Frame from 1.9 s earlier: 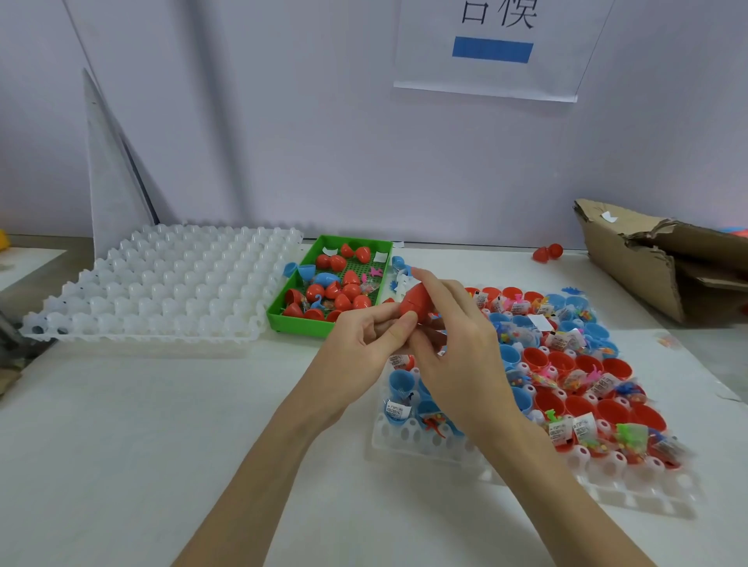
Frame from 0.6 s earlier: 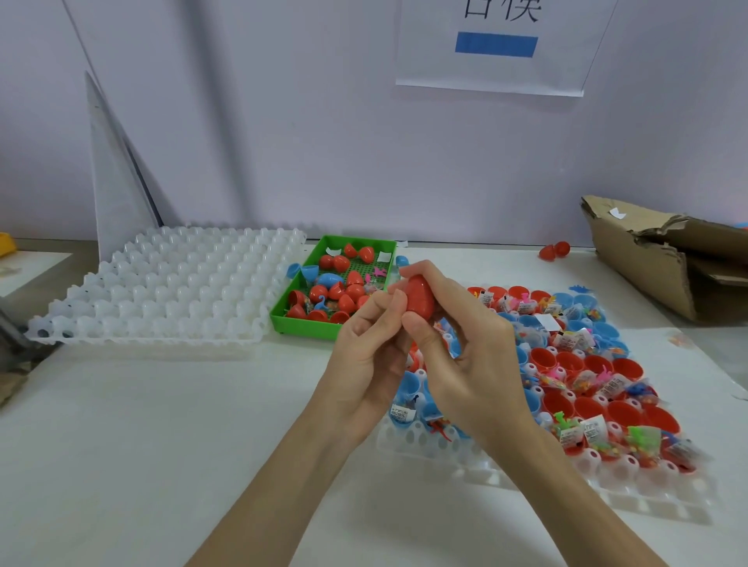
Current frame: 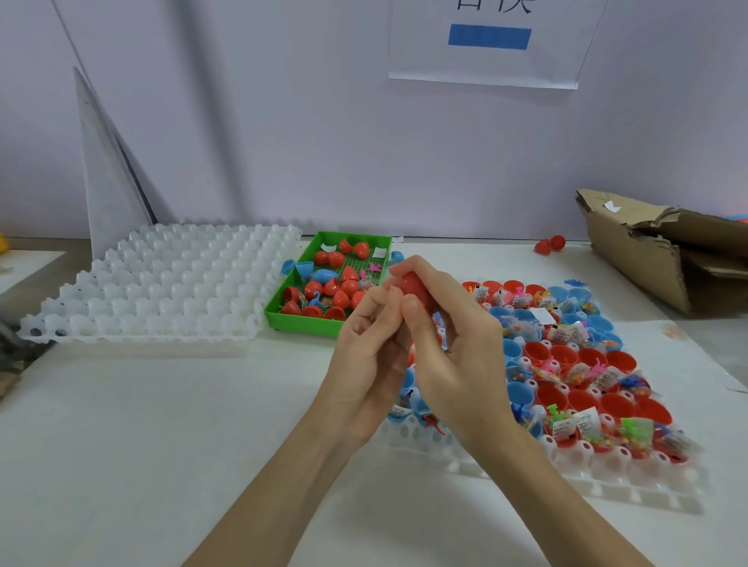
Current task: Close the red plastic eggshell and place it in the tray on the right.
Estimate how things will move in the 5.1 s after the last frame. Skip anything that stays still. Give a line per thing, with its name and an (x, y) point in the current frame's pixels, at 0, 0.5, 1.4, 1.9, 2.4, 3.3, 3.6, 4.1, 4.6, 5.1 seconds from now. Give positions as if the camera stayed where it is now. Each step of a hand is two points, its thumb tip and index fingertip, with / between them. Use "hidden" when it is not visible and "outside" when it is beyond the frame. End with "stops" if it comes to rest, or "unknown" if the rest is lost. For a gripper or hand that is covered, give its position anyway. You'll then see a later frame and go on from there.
left hand: (397, 296)/(417, 290) (394, 293)/(429, 289) (398, 293)/(422, 284) (402, 294)/(429, 289) (399, 290)/(424, 290) (402, 288)/(429, 309) (401, 280)/(429, 302) (423, 296)/(431, 294) (414, 298)/(426, 294) (414, 307)/(422, 291)
right hand: (406, 300)/(401, 262) (402, 296)/(418, 254) (408, 291)/(418, 256) (411, 291)/(419, 259) (393, 310)/(411, 264) (408, 312)/(413, 277) (407, 306)/(422, 272) (418, 307)/(426, 261) (418, 321)/(415, 260) (425, 291)/(418, 264)

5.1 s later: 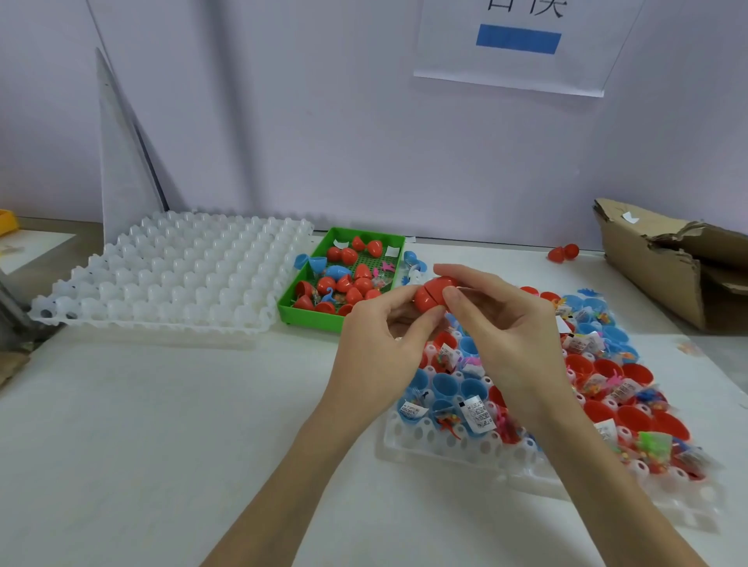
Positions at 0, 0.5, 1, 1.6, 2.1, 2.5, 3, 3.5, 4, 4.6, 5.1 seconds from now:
red plastic eggshell: (434, 295) (426, 301) (431, 288) (432, 279) (442, 289) (438, 291) (439, 291) (440, 275) (431, 288) (427, 299) (357, 275)
left hand: (435, 308)/(443, 293) (432, 311)/(434, 294) (421, 293)/(430, 275) (426, 289)/(425, 259) (447, 301)/(445, 278) (450, 305)/(437, 295) (452, 305)/(437, 301) (422, 279)/(430, 246) (427, 295)/(444, 269) (425, 299)/(439, 283) (363, 293)/(337, 236)
right hand: (449, 293)/(443, 265) (442, 303)/(432, 272) (451, 292)/(449, 264) (455, 301)/(441, 252) (448, 307)/(450, 267) (435, 312)/(439, 267) (442, 309)/(443, 261) (446, 287)/(438, 241) (445, 288)/(414, 251) (437, 294)/(409, 265) (505, 262)/(453, 249)

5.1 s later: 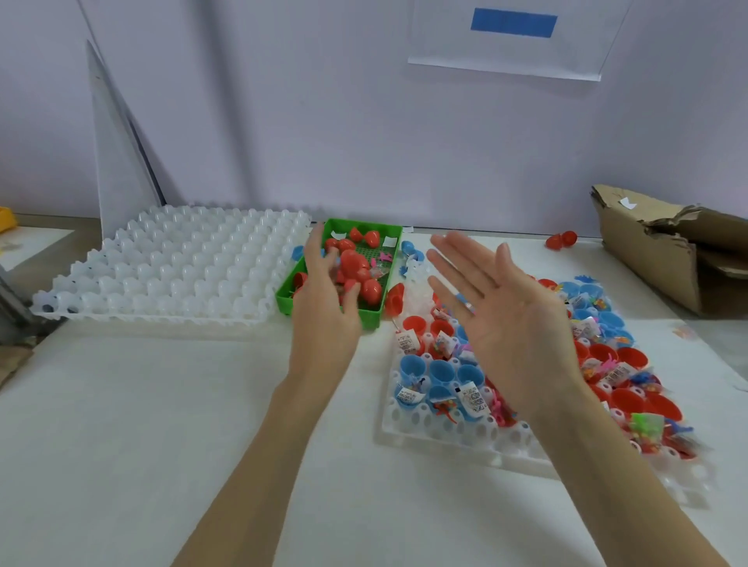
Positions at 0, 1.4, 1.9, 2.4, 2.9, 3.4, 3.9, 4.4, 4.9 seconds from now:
red plastic eggshell: (353, 264) (335, 274) stops
red plastic eggshell: (413, 333) (412, 327) (408, 316) (353, 269) (318, 274) (391, 292) (334, 280) (343, 283) (382, 300)
small red toy: hidden hidden (374, 364) (374, 364) (352, 366) (403, 274) (327, 277) (335, 281) hidden
small clear packet of colorful pieces: hidden hidden hidden (369, 367) (369, 367) (369, 367) (372, 342) (376, 316) (380, 289)
left hand: (360, 283)/(333, 226) (397, 287)/(398, 317) (364, 272)/(396, 300) (351, 269)/(348, 268) (335, 269)/(326, 279) (411, 308)/(398, 276) (353, 275)/(340, 262) (362, 282)/(349, 270) (403, 310)/(396, 283)
right hand: (499, 248)/(448, 237) (460, 297)/(443, 291) (410, 327)/(394, 300) (404, 309)/(392, 290) (347, 354)/(345, 344) (410, 275)/(411, 269) (355, 350)/(366, 328) (364, 361)/(364, 353) (386, 289)/(387, 281)

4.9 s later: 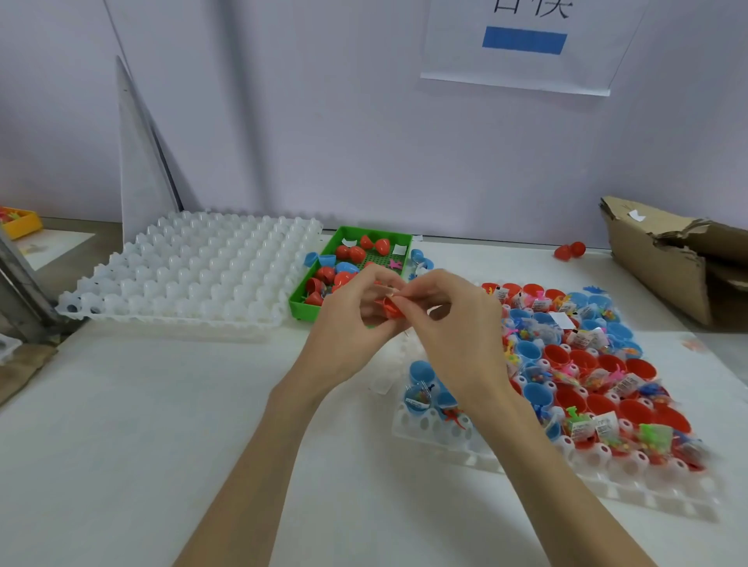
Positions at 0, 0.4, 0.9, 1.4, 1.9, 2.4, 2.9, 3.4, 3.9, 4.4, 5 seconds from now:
red plastic eggshell: (394, 306) (355, 290) (355, 286) (411, 305) (414, 313) (419, 313) (421, 297) (420, 298) (425, 295) (426, 292) (425, 284)
small clear packet of colorful pieces: (392, 296) (346, 288) (346, 289) (402, 303) (404, 299) (406, 296) (408, 292) hidden hidden hidden hidden
small white paper slip: (381, 386) (390, 361) (402, 327) (415, 288) hidden hidden hidden hidden hidden hidden hidden
left hand: (413, 317)/(407, 290) (372, 290)/(349, 294) (367, 293)/(353, 289) (424, 315)/(413, 303) (417, 319)/(406, 290) (436, 320)/(418, 291) (428, 305)/(405, 289) (427, 314)/(419, 291) (417, 291)/(422, 277) (409, 290)/(423, 282) (422, 289)/(420, 265)
right hand: (397, 296)/(398, 288) (361, 354)/(379, 346) (380, 376)/(374, 371) (420, 283)/(419, 275) (406, 318)/(398, 300) (428, 300)/(419, 293) (461, 282)/(450, 266) (427, 291)/(435, 278) (431, 286)/(432, 269) (432, 283)/(433, 264) (434, 289)/(432, 261)

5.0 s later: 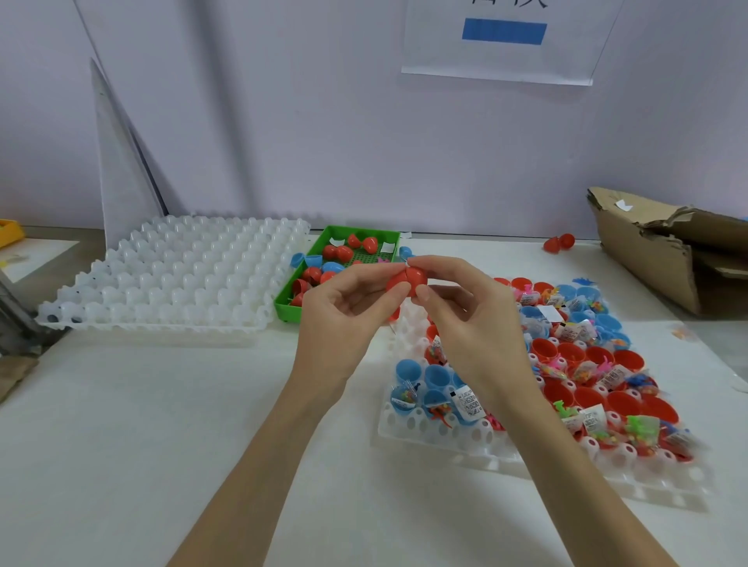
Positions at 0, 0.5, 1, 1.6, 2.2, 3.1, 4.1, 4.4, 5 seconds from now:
left hand: (404, 287)/(402, 263) (396, 277)/(393, 260) (410, 279)/(406, 263) (413, 288)/(397, 272) (399, 267)/(403, 238) (418, 289)/(410, 239) (411, 288)/(417, 268) (396, 277)/(412, 255) (409, 288)/(410, 254)
right hand: (417, 287)/(412, 259) (405, 293)/(404, 245) (410, 295)/(416, 260) (397, 316)/(402, 249) (414, 277)/(403, 240) (416, 278)/(380, 276) (418, 278)/(387, 281) (426, 264)/(390, 275) (433, 270)/(413, 275)

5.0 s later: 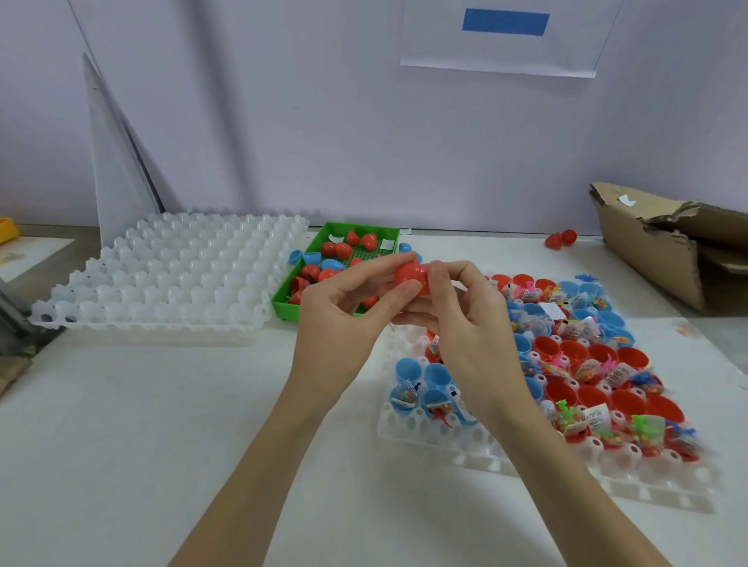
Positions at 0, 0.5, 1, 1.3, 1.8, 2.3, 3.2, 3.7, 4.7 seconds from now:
red plastic eggshell: (413, 278) (417, 280) (415, 279) (415, 281) (408, 275) (412, 283) (373, 281) hidden hidden
left hand: (409, 286)/(409, 251) (409, 285)/(415, 252) (408, 286)/(411, 252) (407, 286)/(411, 255) (424, 290)/(426, 253) (424, 290)/(428, 263) (348, 256)/(410, 268) (391, 272)/(425, 272) (312, 250)/(358, 265)
right hand: (433, 268)/(413, 272) (436, 267)/(419, 270) (434, 267)/(419, 270) (434, 270)/(419, 272) (421, 262)/(376, 269) (427, 264)/(374, 273) (399, 292)/(387, 287) (409, 272)/(393, 272) (590, 183)/(550, 194)

